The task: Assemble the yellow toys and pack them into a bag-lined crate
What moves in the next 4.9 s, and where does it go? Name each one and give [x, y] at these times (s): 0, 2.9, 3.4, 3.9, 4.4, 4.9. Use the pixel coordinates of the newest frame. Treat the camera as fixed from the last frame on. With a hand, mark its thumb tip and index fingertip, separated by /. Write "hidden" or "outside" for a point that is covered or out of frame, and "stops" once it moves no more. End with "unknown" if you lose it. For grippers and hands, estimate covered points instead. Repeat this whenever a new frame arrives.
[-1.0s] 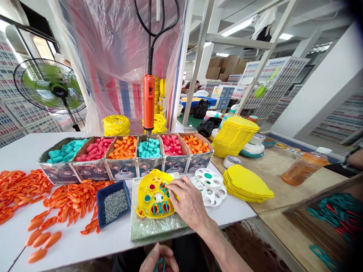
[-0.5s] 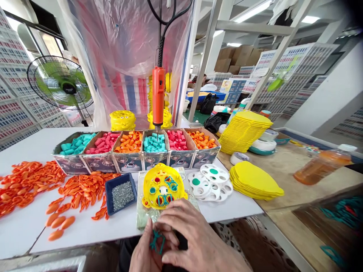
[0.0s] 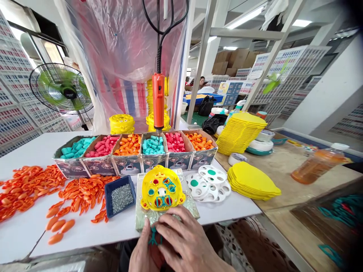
yellow toy back cover: [255, 178] [255, 178] [255, 178] [255, 178] [255, 178] [244, 172]
teal plastic clip: [154, 236] [153, 188] [152, 190] [152, 188] hidden hidden
right hand: [160, 241]/[154, 230] [157, 182]/[154, 186] [154, 184]/[150, 186] [177, 183]/[170, 181] [201, 203]/[194, 200] [239, 173]/[250, 166]

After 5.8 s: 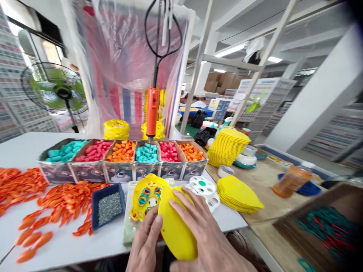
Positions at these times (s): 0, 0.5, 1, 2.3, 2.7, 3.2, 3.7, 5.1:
yellow toy shell: [149, 197] [149, 197] [138, 202] hidden hidden hidden hidden hidden
yellow toy back cover: [179, 224] [156, 224] [152, 196] [146, 197] [147, 194] [148, 197] stops
left hand: [161, 235]/[159, 210] [142, 213]/[149, 209] [137, 213]/[134, 192] [141, 214]/[140, 195] [141, 207]/[144, 184] [148, 211]/[148, 185] [156, 217]/[149, 182] [149, 177]/[152, 174]
right hand: [173, 269]/[171, 203] [168, 258]/[150, 219] [159, 226]/[151, 186] [145, 220]/[147, 188] [151, 206]/[147, 186] [151, 203]/[148, 184] [150, 202]/[148, 184] [155, 198]/[156, 180]

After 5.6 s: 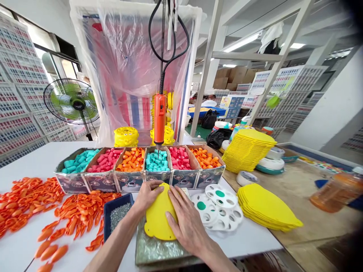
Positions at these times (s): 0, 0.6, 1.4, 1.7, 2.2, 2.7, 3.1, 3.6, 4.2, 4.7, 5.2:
orange electric screwdriver: [159, 119] [159, 119] [159, 119] [159, 119] [159, 119] [159, 119] [159, 119] [159, 119] [159, 119] [159, 119] [172, 120]
right hand: [168, 212]/[169, 191] [168, 213]/[167, 192] [176, 203]/[173, 188] [180, 177]/[178, 165] [177, 196]/[173, 188] [177, 210]/[173, 196] [184, 216]/[180, 200] [185, 216]/[181, 200] [182, 201]/[178, 188] [164, 144]/[171, 129] [159, 127]/[163, 124]

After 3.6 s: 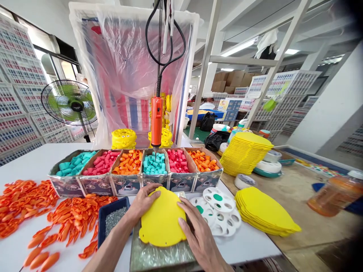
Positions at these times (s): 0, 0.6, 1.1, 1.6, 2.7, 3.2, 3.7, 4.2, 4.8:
orange electric screwdriver: [156, 122] [156, 122] [156, 122] [168, 123] [183, 146] [182, 151] [182, 152] [173, 153] [164, 156]
left hand: [162, 192]/[163, 187] [160, 193]/[163, 187] [159, 193]/[162, 188] [159, 193]/[162, 188] [147, 192]/[151, 190] [121, 228]/[127, 228] [124, 217]/[127, 218] [143, 217]/[146, 217] [152, 220]/[156, 221]
right hand: [182, 220]/[178, 204] [179, 205]/[175, 192] [161, 147]/[168, 132] [156, 130]/[159, 126] [170, 151]/[171, 148] [168, 156]/[171, 153] [169, 157]/[170, 154] [158, 161]/[162, 163] [148, 165]/[152, 164]

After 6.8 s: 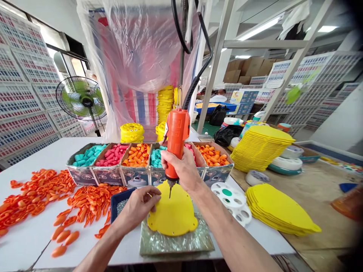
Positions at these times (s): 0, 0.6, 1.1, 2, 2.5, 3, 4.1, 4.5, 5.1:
orange electric screwdriver: [176, 144] [178, 145] [180, 145] [181, 143] [182, 142] [182, 138] [177, 138] stops
left hand: [161, 197]/[161, 198] [159, 193]/[159, 192] [159, 190]/[158, 195] [161, 189]/[159, 196] [161, 183]/[161, 188] [169, 186]/[164, 192] stops
right hand: [160, 151]/[164, 154] [163, 150]/[168, 156] [165, 150]/[167, 152] [166, 149]/[169, 152] [167, 147]/[172, 152] [169, 143]/[173, 147] [165, 142]/[169, 145] [165, 143]/[169, 146] [164, 146]/[168, 149]

